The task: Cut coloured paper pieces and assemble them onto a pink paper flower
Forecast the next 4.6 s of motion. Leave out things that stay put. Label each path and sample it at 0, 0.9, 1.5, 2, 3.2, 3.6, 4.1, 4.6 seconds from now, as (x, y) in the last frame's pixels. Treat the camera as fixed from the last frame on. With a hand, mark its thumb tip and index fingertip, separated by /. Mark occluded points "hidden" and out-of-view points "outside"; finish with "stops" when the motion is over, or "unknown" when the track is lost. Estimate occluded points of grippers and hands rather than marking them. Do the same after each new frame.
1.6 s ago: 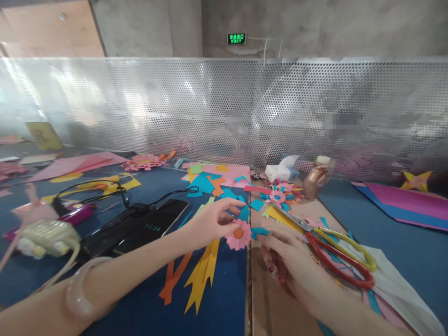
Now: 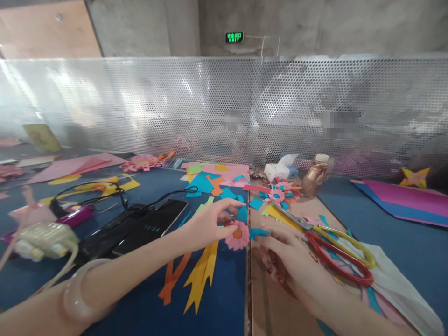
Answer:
pink paper flower with orange centre and blue leaves: (238, 233) (238, 235) (238, 235) (239, 235) (241, 241) (247, 241) (251, 232) (262, 223)
left hand: (237, 227)/(244, 207) (236, 228)/(243, 209) (238, 229)/(244, 209) (237, 229)/(243, 209) (242, 235)/(249, 214) (248, 239)/(249, 207) (248, 240)/(250, 220) (242, 209)/(247, 213)
right hand: (257, 239)/(265, 248) (256, 237)/(263, 248) (256, 238)/(263, 248) (257, 240)/(263, 248) (247, 234)/(249, 238) (253, 229)/(258, 243) (261, 225)/(276, 248) (271, 221)/(286, 241)

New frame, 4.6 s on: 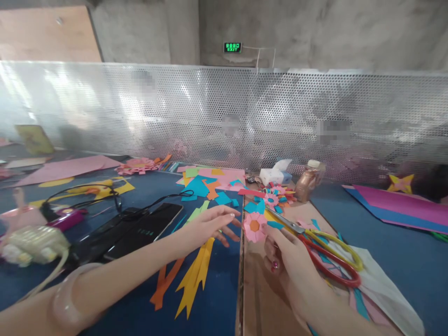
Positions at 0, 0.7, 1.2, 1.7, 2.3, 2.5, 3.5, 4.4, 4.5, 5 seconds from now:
pink paper flower with orange centre and blue leaves: (255, 226) (245, 231) (236, 216) (236, 219) (238, 222) (239, 223) (238, 220) (244, 261) stops
left hand: (236, 212)/(241, 216) (247, 241)/(255, 239) (232, 221)/(233, 228) (233, 221)/(231, 231) (234, 225)/(232, 236) (236, 225)/(235, 236) (234, 222)/(235, 231) (235, 242)/(254, 243) (235, 243)/(255, 244) (240, 246)/(254, 244)

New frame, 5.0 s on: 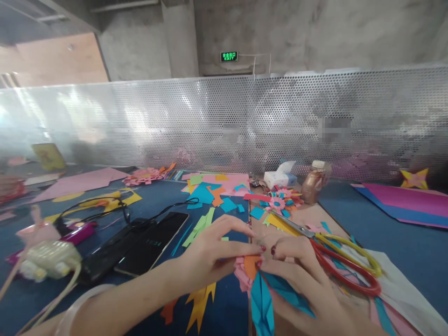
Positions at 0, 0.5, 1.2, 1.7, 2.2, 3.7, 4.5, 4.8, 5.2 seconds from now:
pink paper flower with orange centre and blue leaves: (252, 272) (252, 275) (253, 275) (253, 275) (254, 277) (253, 285) (254, 283) (254, 276) (256, 246)
left hand: (247, 255)/(262, 252) (246, 255)/(263, 254) (246, 260)/(265, 256) (245, 260)/(268, 257) (248, 266)/(267, 261) (247, 264)/(268, 271) (248, 266)/(268, 268) (250, 270)/(270, 262) (257, 256)/(261, 262)
right hand: (271, 277)/(262, 267) (272, 277)/(265, 265) (275, 275)/(266, 267) (276, 276)/(267, 272) (276, 279)/(266, 277) (269, 298)/(265, 281) (273, 287)/(269, 277) (274, 272)/(267, 270) (262, 249)/(265, 252)

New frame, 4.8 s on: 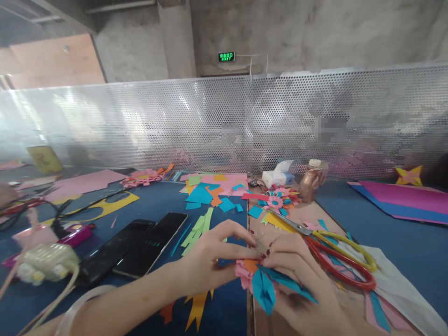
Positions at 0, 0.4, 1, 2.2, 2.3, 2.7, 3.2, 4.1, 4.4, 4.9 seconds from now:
pink paper flower with orange centre and blue leaves: (251, 273) (254, 244) (268, 225) (265, 227) (266, 227) (269, 228) (272, 221) (271, 223) (270, 224) (267, 228)
left hand: (247, 268)/(267, 259) (254, 254)/(258, 259) (239, 219)/(249, 226) (240, 224)/(242, 220) (245, 238)/(246, 221) (242, 234)/(243, 216) (243, 234)/(244, 219) (239, 223)/(238, 225) (238, 222)/(237, 224) (235, 215)/(234, 227)
right hand: (270, 268)/(264, 266) (259, 247)/(262, 250) (273, 222)/(272, 227) (271, 227)/(276, 240) (271, 226)/(276, 238) (272, 231)/(284, 246) (279, 222)/(284, 234) (275, 223)/(281, 237) (275, 224)/(282, 242) (272, 229)/(280, 247)

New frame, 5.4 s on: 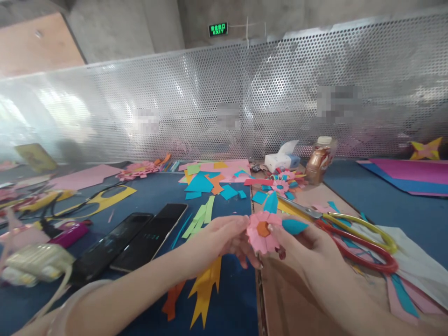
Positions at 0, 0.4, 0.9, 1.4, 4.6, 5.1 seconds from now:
pink paper flower with orange centre and blue leaves: (264, 230) (259, 237) (253, 263) (253, 273) (256, 304) (275, 308)
left hand: (253, 218)/(265, 238) (262, 245)/(268, 259) (249, 247)/(271, 241) (252, 253)/(272, 246) (257, 286)/(275, 274) (260, 303)/(275, 304)
right hand: (269, 221)/(276, 239) (263, 229)/(269, 251) (281, 270)/(271, 255) (291, 286)/(273, 268) unknown

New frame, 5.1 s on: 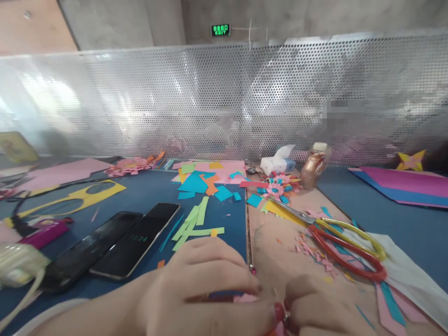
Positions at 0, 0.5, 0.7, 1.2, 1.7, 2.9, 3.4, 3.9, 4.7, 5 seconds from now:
pink paper flower with orange centre and blue leaves: hidden hidden (260, 240) (259, 245) (236, 215) (234, 236) (227, 213) (208, 196) stops
left hand: (254, 317)/(269, 317) (253, 266)/(261, 274) (252, 237)/(254, 254) (249, 223)/(246, 245) (235, 204)/(234, 218) (212, 196)/(212, 202) (207, 233)/(201, 228) (208, 237)/(204, 230) (207, 237)/(206, 228) (209, 235)/(206, 228)

